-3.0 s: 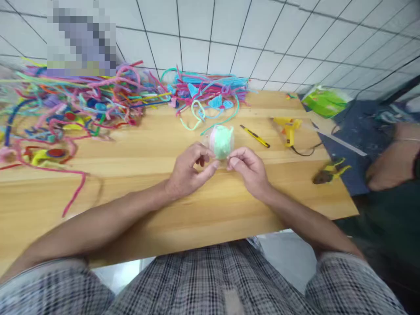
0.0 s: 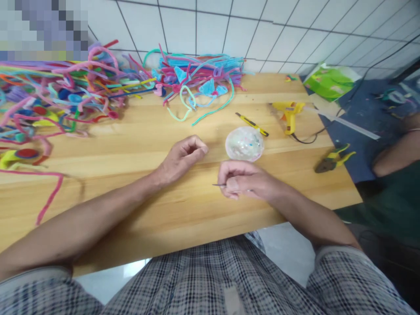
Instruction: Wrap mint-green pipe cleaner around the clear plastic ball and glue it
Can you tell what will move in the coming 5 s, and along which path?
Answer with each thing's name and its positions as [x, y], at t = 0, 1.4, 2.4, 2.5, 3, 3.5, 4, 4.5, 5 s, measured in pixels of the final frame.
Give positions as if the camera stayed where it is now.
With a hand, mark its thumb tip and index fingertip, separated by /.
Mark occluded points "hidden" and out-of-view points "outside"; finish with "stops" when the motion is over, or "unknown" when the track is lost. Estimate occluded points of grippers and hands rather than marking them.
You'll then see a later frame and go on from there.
clear plastic ball wrapped in mint-green pipe cleaner: [244, 145] [254, 149] [211, 136] [213, 137] [221, 138] [216, 137] stops
small metal scissors: [225, 186] hidden [286, 149] stops
left hand: [210, 150]/[202, 155] [240, 164]/[258, 138] [201, 131]/[204, 120] [201, 134]/[206, 122] [215, 158]/[205, 124] stops
right hand: [227, 187]/[226, 188] [274, 159]/[275, 154] [232, 112]/[226, 112] [233, 111]/[228, 111] [229, 112]/[226, 116] [230, 125]/[234, 128] [225, 132]/[235, 138] [224, 132]/[234, 136] [223, 132]/[232, 138]

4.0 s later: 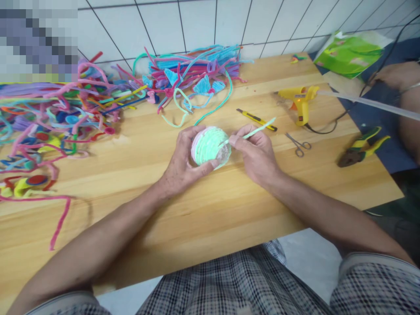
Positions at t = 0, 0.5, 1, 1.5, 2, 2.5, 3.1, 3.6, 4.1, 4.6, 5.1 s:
right hand: [224, 136]/[237, 141] [222, 138]/[235, 139] [221, 137]/[233, 141] [229, 141]/[230, 136] [223, 143]/[223, 144] [220, 145]/[228, 145] [220, 146]/[228, 145] [218, 143]/[226, 143] [217, 147]/[227, 142] [216, 150]/[218, 129] [217, 147]/[219, 130]

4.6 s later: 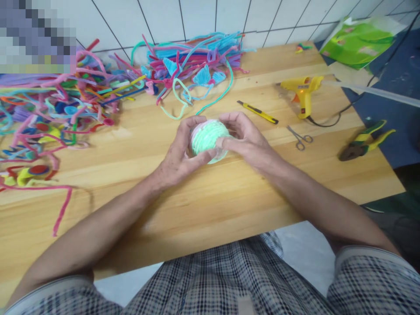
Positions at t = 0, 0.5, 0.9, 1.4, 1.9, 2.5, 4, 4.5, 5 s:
left hand: [216, 155]/[206, 122] [214, 155]/[206, 124] [213, 153]/[205, 122] [211, 157]/[210, 122] [213, 156]/[210, 122] [214, 158]/[211, 122] [208, 147]/[199, 124] [208, 151]/[201, 120] unknown
right hand: [214, 142]/[217, 121] [216, 138]/[217, 121] [213, 141]/[216, 121] [214, 139]/[214, 123] [213, 142]/[212, 122] [212, 143]/[211, 123] [216, 133]/[221, 122] [215, 134]/[224, 136] [217, 136]/[220, 123]

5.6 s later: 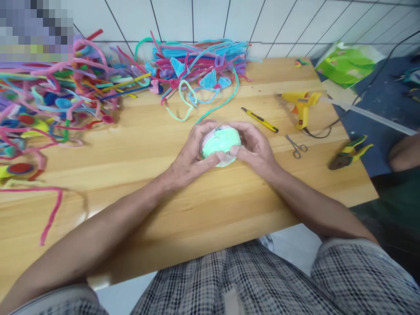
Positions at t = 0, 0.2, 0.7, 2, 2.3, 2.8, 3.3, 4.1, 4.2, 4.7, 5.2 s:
left hand: [223, 159]/[222, 127] [223, 158]/[217, 127] [222, 156]/[216, 125] [219, 156]/[212, 124] [219, 155]/[212, 124] [219, 155]/[214, 124] [220, 152]/[216, 120] [217, 153]/[215, 114] [217, 157]/[214, 114] [218, 160]/[214, 114] [220, 158]/[217, 116]
right hand: [228, 149]/[228, 127] [228, 148]/[226, 127] [230, 144]/[234, 130] [224, 146]/[238, 148] [224, 148]/[239, 150] [224, 146]/[238, 149] [224, 144]/[229, 123] [226, 139]/[225, 123] [225, 138]/[224, 123] [224, 137]/[223, 123] [226, 135]/[224, 122]

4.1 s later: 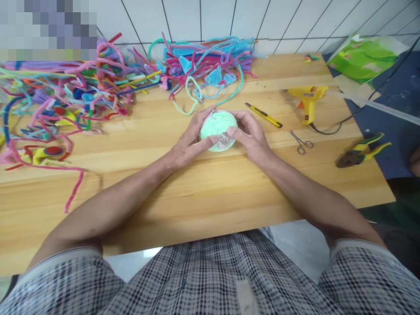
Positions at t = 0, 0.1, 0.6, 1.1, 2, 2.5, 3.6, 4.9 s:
clear plastic ball wrapped in mint-green pipe cleaner: [219, 130] [218, 130] [217, 130] [219, 130] [217, 128] [210, 126] stops
yellow hot glue gun: [308, 98] [308, 98] [308, 98] [308, 98] [308, 98] [308, 98] [309, 98] [255, 141]
left hand: [216, 143]/[216, 107] [216, 146]/[216, 107] [217, 149]/[216, 107] [219, 148]/[218, 109] [215, 140]/[212, 107] [208, 133]/[202, 105] [206, 126]/[202, 104] [211, 134]/[206, 107]
right hand: [224, 129]/[226, 116] [224, 128]/[225, 116] [223, 127]/[224, 116] [225, 125]/[226, 115] [235, 122]/[236, 110] [280, 85]/[279, 90] [306, 121]/[320, 113] [249, 148]/[241, 138]

